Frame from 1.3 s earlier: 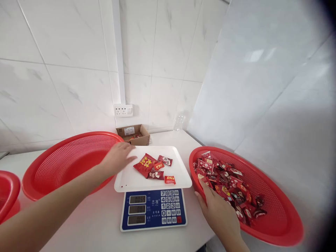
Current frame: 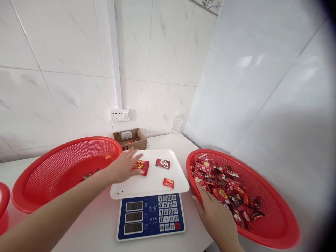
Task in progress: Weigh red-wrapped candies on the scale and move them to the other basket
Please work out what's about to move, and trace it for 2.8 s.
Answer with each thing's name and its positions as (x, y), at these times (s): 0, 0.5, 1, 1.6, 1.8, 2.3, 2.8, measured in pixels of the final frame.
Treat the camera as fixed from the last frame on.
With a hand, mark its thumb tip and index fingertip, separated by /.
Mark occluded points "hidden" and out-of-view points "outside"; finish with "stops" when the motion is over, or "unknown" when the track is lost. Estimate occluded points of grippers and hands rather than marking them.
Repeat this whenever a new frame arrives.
large red packet with yellow lettering: (141, 167) (141, 167) (141, 167) (142, 168) (141, 159) (94, 173) (94, 173)
small orange-red candy: (169, 183) (173, 175) hidden hidden hidden (130, 173) hidden
left hand: (142, 170)/(142, 154) (174, 177)/(174, 169) (158, 166)/(158, 160) (145, 174)/(147, 164) (142, 164)/(142, 152) (93, 189)/(97, 178) (136, 179)/(138, 176)

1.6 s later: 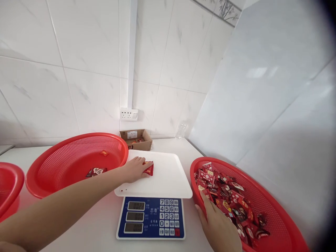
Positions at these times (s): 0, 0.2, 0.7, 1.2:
large red packet with yellow lettering: (148, 169) (148, 160) (101, 167) (101, 167)
left hand: (149, 175)/(151, 165) (148, 165)/(148, 153) (99, 183)/(103, 173) (140, 178)/(142, 176)

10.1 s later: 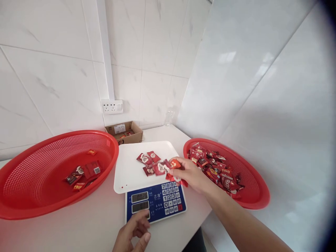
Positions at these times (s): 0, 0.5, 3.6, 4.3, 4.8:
dark red candy with white label: (174, 170) (150, 230) hidden hidden (147, 207)
red dotted candy with white ends: hidden hidden hidden (213, 159) (170, 159)
left hand: (146, 231)/(147, 213) (151, 213)/(154, 208) unknown
right hand: (168, 172)/(169, 170) (160, 223)/(147, 197) (208, 169)/(208, 173) (217, 165)/(216, 164) (178, 160)/(174, 157)

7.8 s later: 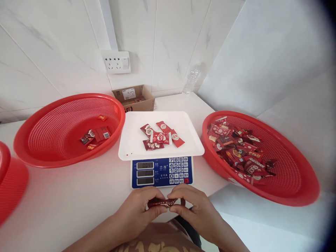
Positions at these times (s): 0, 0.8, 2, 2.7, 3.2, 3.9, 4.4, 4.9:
red plastic basket: hidden hidden (15, 156) outside (28, 145) (31, 146) stops
dark red candy with white label: (164, 203) (171, 151) (171, 151) (171, 151) (170, 152) (176, 143) (161, 122) (96, 119)
red dotted candy with white ends: (161, 138) (161, 138) (161, 138) (161, 138) (161, 138) (167, 134) (161, 120) hidden
left hand: (166, 207)/(167, 208) (119, 172)/(115, 157) (94, 154)/(90, 140) (95, 148)/(96, 139) (102, 148)/(103, 139) (167, 136)/(167, 129) (169, 127)/(172, 119) (106, 119)/(108, 111)
right hand: (169, 205)/(165, 201) (201, 163)/(195, 159) (200, 174)/(197, 174) (193, 170)/(190, 168) (174, 152)/(169, 146) (181, 141)/(177, 146) (166, 124)/(163, 125) (173, 133)/(171, 125)

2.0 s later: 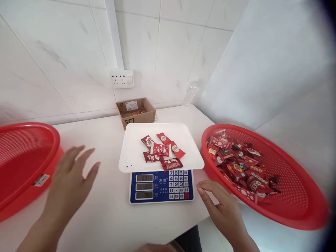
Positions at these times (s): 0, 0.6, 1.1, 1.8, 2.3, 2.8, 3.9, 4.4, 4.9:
red plastic basket: (24, 167) outside (38, 156) stops
dark red candy with white label: (171, 164) (171, 164) (170, 164) (176, 156) (161, 137) (101, 132) (56, 178) stops
red dotted candy with white ends: (161, 149) (161, 149) (161, 149) (167, 146) (161, 134) hidden (72, 164) stops
bunch of red-wrapped candies: (160, 147) (160, 147) (160, 147) (160, 147) (160, 147) (160, 147) (162, 151) (162, 152) (158, 163)
left hand: (95, 165)/(93, 151) (97, 159)/(99, 150) (103, 159)/(105, 150) (167, 149)/(167, 142) (169, 142)/(172, 133) (110, 132)/(112, 124) (160, 157)/(159, 151) (162, 134)/(165, 134) (158, 140)/(168, 145)
right hand: (200, 189)/(198, 189) (193, 185)/(190, 182) (174, 165)/(169, 159) (181, 154)/(177, 159) (166, 138)/(163, 138) (173, 146)/(171, 137) (169, 147)/(163, 139) (163, 147)/(161, 139) (164, 142)/(159, 138)

